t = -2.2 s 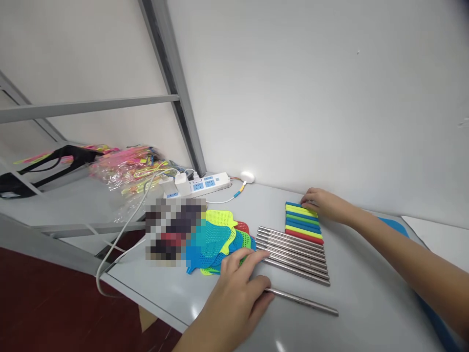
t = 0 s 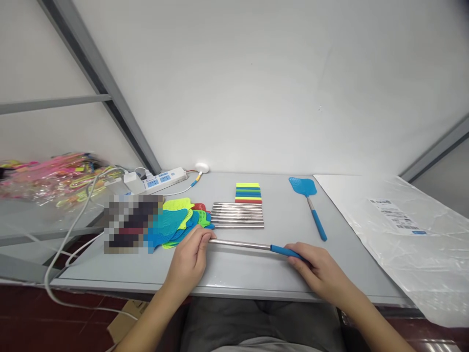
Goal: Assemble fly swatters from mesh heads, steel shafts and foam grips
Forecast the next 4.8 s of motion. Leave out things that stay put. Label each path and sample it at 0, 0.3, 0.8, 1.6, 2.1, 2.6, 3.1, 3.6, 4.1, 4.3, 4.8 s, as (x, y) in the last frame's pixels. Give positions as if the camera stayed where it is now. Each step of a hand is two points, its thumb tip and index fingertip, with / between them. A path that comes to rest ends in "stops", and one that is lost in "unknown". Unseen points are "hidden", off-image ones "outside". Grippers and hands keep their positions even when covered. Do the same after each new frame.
telescopic steel shaft: (240, 244) (240, 244) (239, 244) (239, 243) (239, 244) (240, 244) (240, 255) (255, 233) (262, 235) (255, 245) (264, 246)
blue foam grip: (287, 252) (287, 252) (286, 251) (286, 251) (286, 252) (286, 253) (280, 261) (290, 256) (288, 263) (278, 269) (283, 302)
left hand: (207, 236)/(214, 240) (206, 236)/(214, 239) (205, 237)/(213, 240) (206, 237)/(214, 239) (206, 236)/(213, 239) (206, 238)/(214, 240) (230, 252)/(235, 255) (241, 218)/(258, 227) (252, 217)/(267, 240) (240, 221)/(262, 250) (224, 251)/(234, 248)
right hand: (290, 259)/(282, 254) (291, 259)/(282, 254) (290, 259)/(281, 254) (291, 259)/(282, 254) (290, 260)/(282, 256) (291, 260)/(281, 257) (285, 268)/(278, 264) (292, 263)/(285, 268) (293, 273)/(287, 290) (282, 269)/(280, 293) (262, 249)/(264, 269)

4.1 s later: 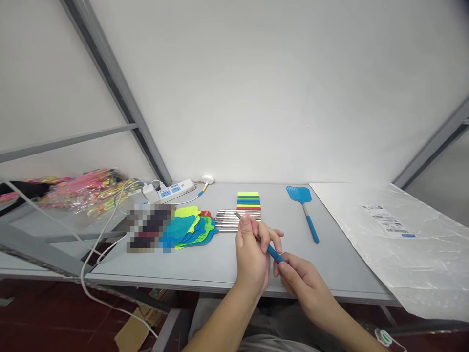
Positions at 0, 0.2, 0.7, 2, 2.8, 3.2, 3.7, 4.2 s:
telescopic steel shaft: (255, 233) (249, 241) (259, 245) (297, 220) (275, 239) (266, 244) (269, 245) (273, 249)
blue foam grip: (278, 257) (269, 262) (273, 291) (287, 246) hidden hidden hidden (312, 295)
blue mesh swatter head: (178, 229) (178, 229) (178, 229) (172, 219) (226, 205) (236, 206) (238, 214) (248, 215)
left hand: (246, 217)/(258, 235) (237, 220)/(254, 244) (225, 246)/(234, 246) (161, 236)/(159, 232) (233, 220)/(246, 221) (242, 222)/(259, 223) (253, 229)/(268, 227) (259, 233)/(273, 235)
right hand: (280, 264)/(277, 280) (272, 261)/(270, 283) (258, 248)/(259, 264) (286, 214)/(290, 236) (260, 239)/(267, 245) (267, 249)/(256, 246) (270, 249)/(258, 248) (275, 250)/(278, 269)

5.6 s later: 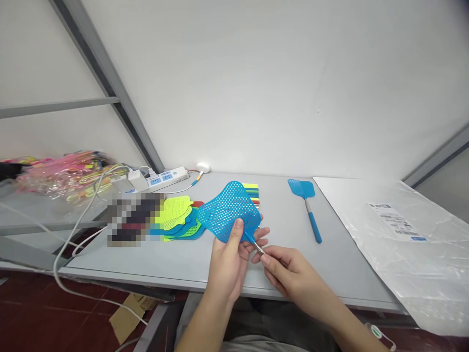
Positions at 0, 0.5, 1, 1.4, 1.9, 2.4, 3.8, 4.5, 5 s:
telescopic steel shaft: (262, 251) (247, 237) (257, 243) (257, 243) (264, 248) (262, 256) (243, 241) (232, 228) (216, 226)
blue foam grip: hidden (272, 250) (277, 256) (278, 257) (280, 259) hidden (339, 280) (341, 262) (354, 281)
blue mesh swatter head: (231, 212) (202, 215) (218, 221) (218, 222) (226, 223) (221, 225) (152, 208) (95, 187) (58, 163)
left hand: (242, 221)/(246, 215) (210, 216)/(213, 209) (236, 227)/(246, 220) (242, 231)/(251, 229) (252, 236)/(260, 234) (245, 239)/(254, 242) (236, 236)/(251, 246) (211, 222)/(229, 225) (186, 207)/(198, 216)
right hand: (262, 259)/(255, 269) (266, 250)/(267, 256) (268, 253)/(266, 255) (267, 250)/(263, 250) (266, 253)/(264, 257) (268, 260)/(270, 276) (269, 255)/(276, 266) (273, 245)/(281, 254) (285, 256)/(296, 266)

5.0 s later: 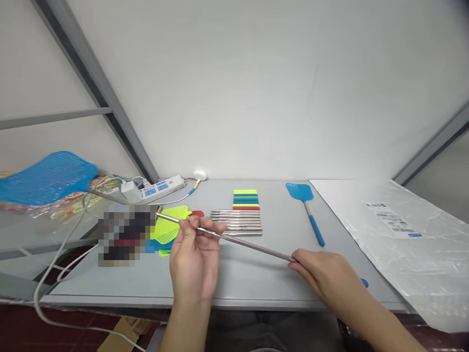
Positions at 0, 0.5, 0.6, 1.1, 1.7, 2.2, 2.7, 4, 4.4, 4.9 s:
telescopic steel shaft: (220, 236) (220, 222) (220, 220) (196, 209) (206, 229) (205, 223) (204, 218) (218, 223) (229, 227) (236, 235)
blue foam grip: (363, 283) (405, 285) (403, 279) (323, 253) (325, 260) (325, 261) (326, 260) (329, 261) (329, 259) (324, 260)
blue mesh swatter head: (50, 178) (74, 169) (74, 169) (53, 148) (39, 192) (38, 179) (55, 170) (93, 179) (107, 190) (116, 200)
left hand: (188, 217)/(201, 226) (168, 199)/(180, 206) (173, 202)/(189, 205) (221, 210)/(234, 216) (210, 223)/(219, 217) (222, 223)/(228, 223) (241, 225)/(246, 226) (254, 226)/(251, 249) (275, 238)/(268, 262) (190, 210)/(193, 231)
right hand: (292, 261)/(303, 272) (331, 264)/(337, 269) (331, 261)/(336, 264) (318, 253)/(317, 252) (320, 262)/(318, 260) (319, 262)/(317, 259) (321, 263)/(320, 260) (325, 261)/(322, 259) (323, 261)/(319, 259) (320, 265)/(316, 261)

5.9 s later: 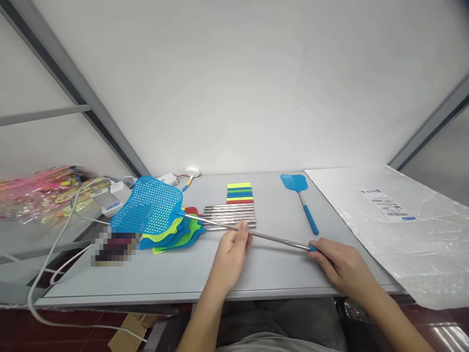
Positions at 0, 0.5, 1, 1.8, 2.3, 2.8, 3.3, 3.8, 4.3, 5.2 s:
telescopic steel shaft: (248, 233) (250, 234) (278, 245) (318, 198) (314, 200) (310, 197) (309, 198) (309, 200) (307, 199) hidden
blue foam grip: (316, 250) (315, 250) (300, 253) (328, 216) (323, 212) (317, 220) (314, 217) (311, 221) (308, 220) (300, 217)
blue mesh swatter head: (149, 206) (157, 213) (231, 224) (300, 173) (301, 182) stops
left hand: (242, 223)/(246, 242) (153, 218)/(166, 208) (228, 228)/(231, 215) (251, 239)/(252, 230) (263, 245)/(266, 243) (325, 241)/(315, 215) (319, 236)/(311, 218) (322, 233)/(311, 217) (324, 232)/(309, 212) (248, 245)/(240, 237)
right hand: (313, 253)/(310, 251) (311, 255)/(308, 252) (294, 254)/(292, 259) (325, 216)/(324, 207) (323, 211)/(321, 207) (313, 202)/(314, 199) (310, 204)/(311, 201) (310, 209)/(312, 205) unknown

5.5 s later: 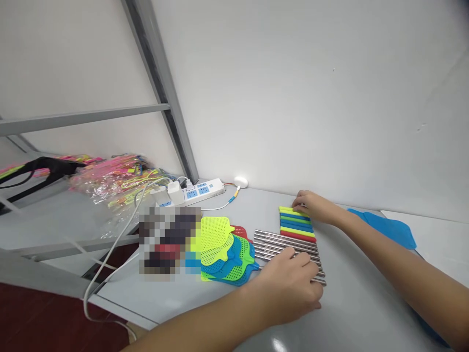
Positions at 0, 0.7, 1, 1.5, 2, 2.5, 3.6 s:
neon yellow foam grip: (293, 210) (321, 205) (352, 269) (363, 297) (358, 291) (368, 288) (309, 212)
telescopic steel shaft: (290, 277) (290, 273) (292, 270) (321, 292) (304, 268) (322, 306) (307, 284)
left hand: (323, 306)/(308, 293) (316, 309)/(301, 288) (308, 291)/(298, 275) (327, 296)/(315, 293) (315, 275)/(305, 271) (329, 317)/(316, 307) (323, 297)/(313, 282)
right hand: (295, 207)/(294, 211) (332, 207)/(328, 209) (366, 282)/(350, 272) (365, 305)/(364, 310) (362, 299)/(362, 305) (367, 296)/(367, 303) (304, 213)/(305, 219)

